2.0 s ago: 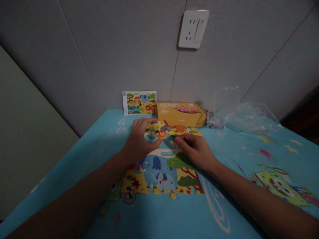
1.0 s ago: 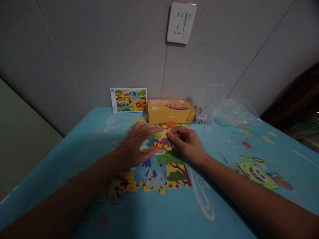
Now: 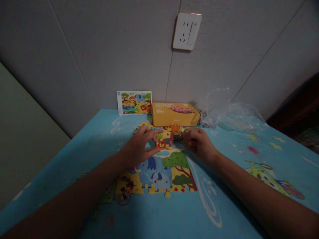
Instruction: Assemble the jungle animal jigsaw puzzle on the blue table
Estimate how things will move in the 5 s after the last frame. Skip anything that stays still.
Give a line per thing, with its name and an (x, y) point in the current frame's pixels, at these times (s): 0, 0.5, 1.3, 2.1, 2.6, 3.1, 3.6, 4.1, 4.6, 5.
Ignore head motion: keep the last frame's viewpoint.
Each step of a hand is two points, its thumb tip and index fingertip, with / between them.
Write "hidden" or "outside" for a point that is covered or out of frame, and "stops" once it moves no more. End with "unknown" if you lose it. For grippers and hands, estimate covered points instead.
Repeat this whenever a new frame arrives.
lion cub puzzle piece: (164, 140) (164, 138) (162, 137) (194, 205) (193, 213) (193, 213) (195, 213) (187, 198) (178, 185) (178, 191)
assembled elephant puzzle section: (155, 173) (155, 173) (155, 173) (155, 173) (155, 173) (155, 173) (155, 173) (152, 165) (149, 156) (149, 158)
left hand: (158, 148)/(164, 132) (157, 146)/(162, 131) (156, 145)/(160, 130) (165, 196)/(177, 180) (164, 195)/(179, 194) (164, 193)/(182, 200) (164, 193)/(183, 201) (154, 178)/(174, 163) (147, 168)/(165, 156) (149, 174)/(167, 160)
right hand: (182, 135)/(192, 141) (183, 139)/(191, 141) (177, 140)/(183, 139) (193, 202)/(200, 195) (192, 209)/(202, 196) (200, 189)/(214, 182) (192, 207)/(201, 212) (191, 176)/(195, 181) (188, 183)/(175, 185) (184, 180)/(175, 182)

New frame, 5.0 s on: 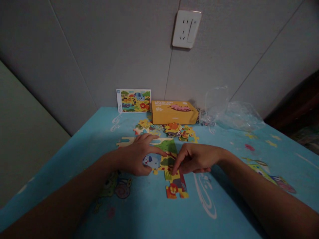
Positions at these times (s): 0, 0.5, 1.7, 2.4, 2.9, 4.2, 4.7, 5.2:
lion cub puzzle piece: (176, 186) (179, 192) stops
cream and green puzzle piece: hidden hidden (140, 124) (164, 138) hidden hidden hidden hidden
orange and yellow puzzle piece: (173, 126) (173, 126) (173, 126) (173, 126) (173, 126) (173, 127) (172, 126) (162, 131)
left hand: (148, 170)/(166, 157) (155, 163)/(167, 151) (146, 126)/(143, 122) (156, 137)/(160, 131) unknown
right hand: (183, 176)/(174, 177) (172, 160)/(176, 163) (167, 144)/(173, 151) (167, 140)/(178, 149) (171, 133)/(176, 143) (173, 135)/(174, 128) (173, 135)/(175, 130) (166, 142)/(167, 134)

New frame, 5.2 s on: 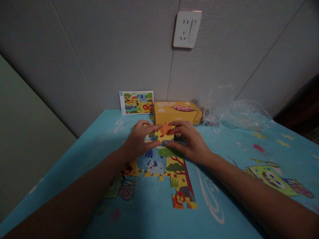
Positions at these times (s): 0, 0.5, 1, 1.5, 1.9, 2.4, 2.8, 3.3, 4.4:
orange and yellow puzzle piece: (164, 132) (145, 127) (146, 127) (146, 126) (146, 126) (146, 126) (146, 126) (146, 126) hidden
tiger-striped puzzle piece: hidden (173, 130) (172, 131) (171, 131) (172, 132) (176, 131) (163, 138) (130, 128) (129, 129)
left hand: (159, 142)/(162, 126) (143, 132)/(142, 127) (144, 132)/(144, 127) (155, 140)/(157, 128) (159, 147)/(166, 134) (159, 145)/(165, 133) (160, 138)/(162, 134) (129, 127)/(127, 122) (157, 139)/(159, 136)
right hand: (169, 143)/(169, 135) (174, 137)/(176, 129) (176, 134)/(176, 131) (178, 134)/(177, 130) (184, 134)/(178, 128) (186, 135)/(181, 129) (172, 138)/(175, 142) (176, 135)/(178, 130) (177, 135)/(179, 133)

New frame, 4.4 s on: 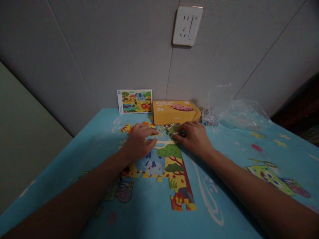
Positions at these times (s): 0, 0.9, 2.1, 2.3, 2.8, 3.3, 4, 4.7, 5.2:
green foliage puzzle piece: (172, 129) (157, 123) (154, 131) hidden hidden hidden hidden hidden hidden
purple and yellow puzzle piece: hidden (178, 133) (172, 131) (166, 138) (164, 137) (152, 126) (146, 131) hidden hidden
left hand: (156, 139)/(158, 136) (157, 136)/(158, 123) (156, 140)/(155, 118) (161, 147)/(162, 126) (159, 145)/(159, 127) (152, 134)/(147, 121) (150, 133)/(148, 124) (154, 137)/(155, 130) (154, 138)/(155, 130)
right hand: (176, 134)/(178, 133) (175, 137)/(176, 131) (175, 137)/(173, 129) (169, 146)/(166, 135) (169, 147)/(165, 134) (179, 132)/(180, 127) (176, 134)/(180, 130) (177, 133)/(179, 134) (177, 134)/(178, 135)

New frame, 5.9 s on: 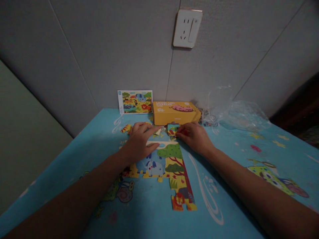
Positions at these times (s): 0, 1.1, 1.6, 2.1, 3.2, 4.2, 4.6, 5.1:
teal and green puzzle piece: (173, 130) (147, 126) hidden hidden hidden hidden hidden hidden
pale yellow patterned puzzle piece: hidden hidden hidden hidden (173, 134) (153, 121) (145, 125) (146, 127)
left hand: (158, 143)/(161, 127) (150, 135)/(149, 125) (150, 135)/(150, 127) (154, 137)/(156, 128) (152, 133)/(150, 129) (152, 130)/(155, 122) (150, 134)/(150, 128) (153, 133)/(155, 126)
right hand: (178, 134)/(178, 134) (173, 137)/(175, 132) (172, 137)/(175, 134) (172, 138)/(177, 134) (178, 138)/(176, 134) (178, 134)/(181, 126) (181, 135)/(182, 132) (180, 136)/(183, 131)

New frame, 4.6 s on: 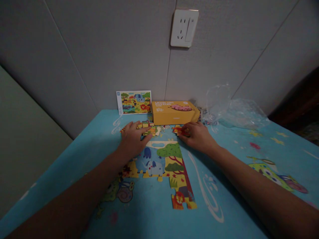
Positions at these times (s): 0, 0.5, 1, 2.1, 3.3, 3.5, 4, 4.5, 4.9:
red lion mane puzzle piece: (179, 131) (179, 132) (169, 132) (159, 177) (161, 193) stops
left hand: (149, 134)/(149, 128) (152, 133)/(154, 126) (158, 138)/(160, 120) (163, 166)/(159, 161) (155, 172)/(152, 173) (154, 175)/(150, 174) (154, 178)/(149, 177) (154, 179)/(152, 178) (157, 179)/(159, 181)
right hand: (180, 135)/(181, 131) (180, 135)/(182, 131) (173, 139)/(175, 129) (165, 168)/(176, 170) (168, 179)/(169, 174) (165, 183)/(167, 175) (166, 183)/(169, 176) (167, 182)/(169, 175) (172, 189)/(169, 193)

